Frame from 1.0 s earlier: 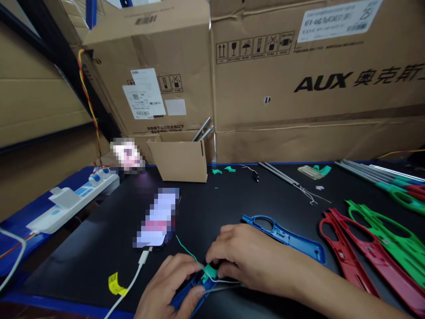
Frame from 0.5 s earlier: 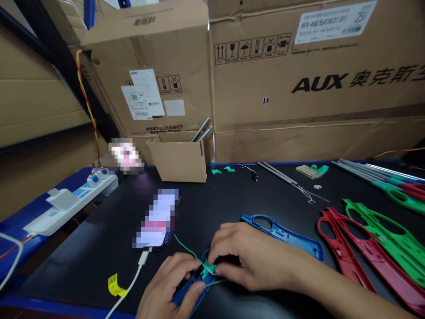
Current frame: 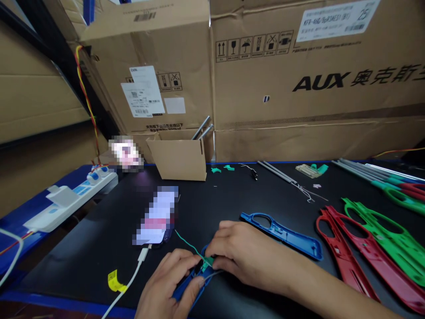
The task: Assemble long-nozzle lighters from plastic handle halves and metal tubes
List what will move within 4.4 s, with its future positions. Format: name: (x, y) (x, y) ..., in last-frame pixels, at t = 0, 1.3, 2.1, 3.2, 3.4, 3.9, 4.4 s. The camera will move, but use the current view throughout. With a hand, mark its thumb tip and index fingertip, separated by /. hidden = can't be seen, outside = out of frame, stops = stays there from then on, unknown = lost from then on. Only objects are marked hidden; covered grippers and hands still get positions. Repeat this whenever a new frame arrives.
blue plastic handle half: (191, 283) (196, 281) (200, 276) (196, 277) (202, 275) stops
green trigger piece with wire: (207, 262) hidden (217, 233) (213, 234) (214, 234) (214, 235) hidden
left hand: (198, 277)/(202, 264) (197, 275)/(199, 266) (198, 275)/(201, 266) (197, 274)/(203, 257) (198, 275)/(205, 254) stops
right hand: (211, 266)/(212, 268) (213, 257)/(208, 250) (208, 252)/(213, 255) (209, 267)/(213, 267) (216, 267)/(207, 265) (219, 269)/(212, 273) (224, 259)/(215, 269)

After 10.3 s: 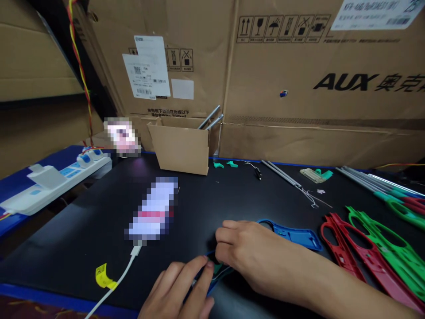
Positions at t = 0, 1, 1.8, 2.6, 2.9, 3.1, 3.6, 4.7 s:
blue plastic handle half: (210, 279) (212, 282) (209, 284) (204, 287) (197, 293) (195, 295) (201, 288) (202, 292)
green trigger piece with wire: (217, 268) (216, 272) (211, 271) (210, 275) stops
left hand: (200, 291)/(210, 269) (199, 292)/(209, 272) (195, 294)/(208, 279) (196, 298)/(207, 282) (201, 298)/(203, 269) (200, 299)/(204, 272) (200, 296)/(210, 278) (199, 297)/(209, 278)
right hand: (229, 259)/(227, 266) (226, 266)/(231, 276) (224, 274)/(231, 282) (231, 271)/(227, 291) (233, 276)/(228, 295) (231, 284)/(226, 293) (223, 276)/(223, 294) (228, 279)/(223, 292)

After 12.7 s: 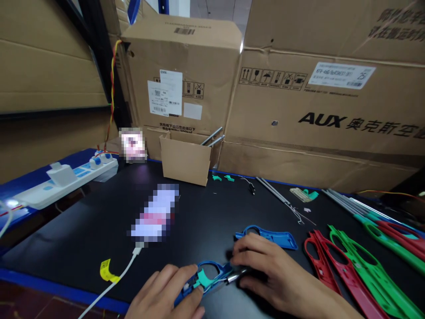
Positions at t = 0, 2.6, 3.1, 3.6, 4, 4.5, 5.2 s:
blue plastic handle half: hidden hidden hidden hidden (198, 295) (184, 293) (186, 304)
metal nozzle tube: (251, 268) (248, 260) (249, 255) (255, 258) (263, 276) (264, 272) (260, 271)
right hand: (242, 281)/(230, 271) (240, 267)/(228, 275) (239, 263)/(228, 269) (239, 271)/(235, 275) (252, 285)/(238, 289) (252, 284)/(236, 287) (250, 283)/(235, 283)

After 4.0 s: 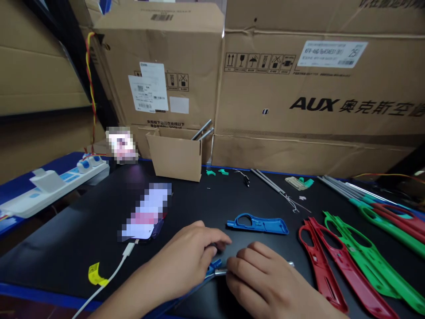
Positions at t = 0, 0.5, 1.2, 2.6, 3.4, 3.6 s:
blue plastic handle half: (188, 292) (173, 291) (176, 301) (179, 289) (181, 284) (181, 287)
metal nozzle tube: (252, 269) (253, 265) (249, 264) (248, 254) stops
left hand: (213, 249)/(233, 246) (221, 279)/(237, 253) (213, 258)/(222, 251) (204, 255)/(219, 256) (201, 247)/(210, 256) (203, 251)/(214, 251)
right hand: (239, 279)/(229, 283) (240, 278)/(226, 281) (238, 277)/(226, 277) (236, 261)/(226, 260) stops

